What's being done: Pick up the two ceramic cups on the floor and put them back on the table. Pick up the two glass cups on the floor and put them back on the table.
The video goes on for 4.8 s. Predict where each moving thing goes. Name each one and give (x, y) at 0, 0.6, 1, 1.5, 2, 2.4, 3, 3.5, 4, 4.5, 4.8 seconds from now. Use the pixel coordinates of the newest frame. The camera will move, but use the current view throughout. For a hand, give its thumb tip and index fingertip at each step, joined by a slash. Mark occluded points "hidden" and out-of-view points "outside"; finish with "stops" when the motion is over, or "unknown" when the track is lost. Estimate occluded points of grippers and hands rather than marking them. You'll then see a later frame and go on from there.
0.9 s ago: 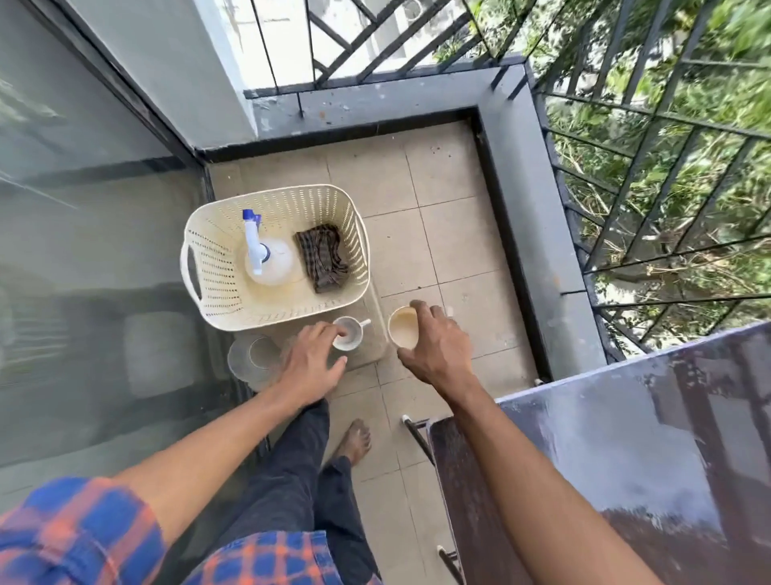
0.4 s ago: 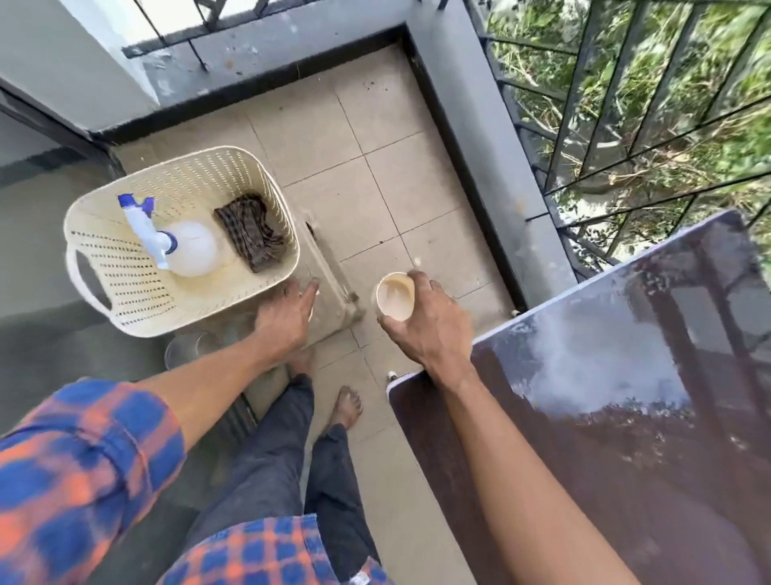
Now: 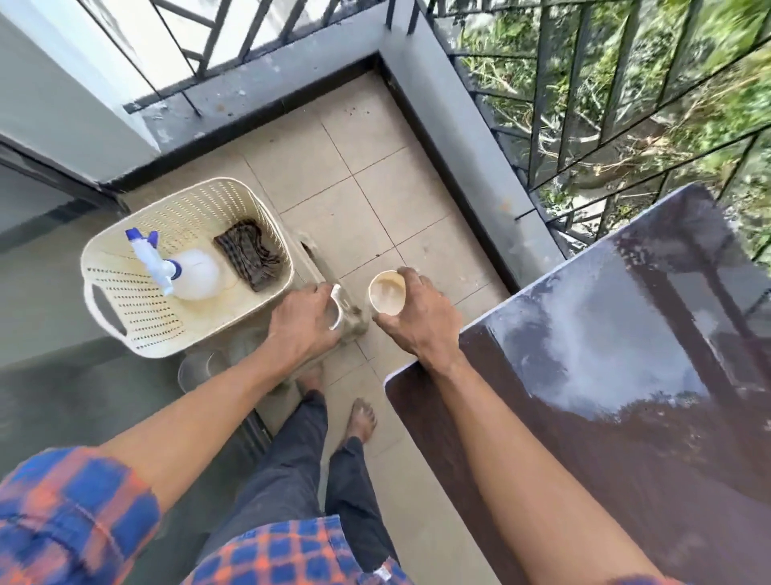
white ceramic cup with handle: (334, 308) (532, 360) (680, 364) (728, 301) (716, 294) stops
cream ceramic cup: (388, 293) (646, 425) (746, 470) outside (751, 360) stops
clear glass cup: (201, 372) (201, 372) (201, 372) (201, 372) (201, 372) (201, 372) (201, 372) (201, 372) (204, 386) (291, 407) (550, 486)
clear glass cup: (247, 345) (247, 345) (247, 345) (247, 345) (247, 345) (247, 345) (247, 345) (247, 345) (272, 354) (478, 451) (684, 569)
left hand: (354, 322)/(328, 288) (558, 376)/(533, 340) (692, 393)/(682, 346) (722, 324)/(718, 295) (727, 327)/(715, 258) (516, 323)/(510, 325) (215, 420)/(198, 414) (239, 384)/(195, 359) (233, 406)/(189, 371) (331, 434)/(277, 395) (572, 521)/(543, 460)
right hand: (375, 309)/(399, 272) (639, 442)/(658, 393) (718, 467)/(770, 457) (749, 372)/outside (712, 383)/outside (659, 449)/(659, 447) (362, 385)/(359, 370) (234, 380)/(262, 323) (254, 386)/(272, 326) (454, 485)/(508, 412) (650, 583)/(725, 549)

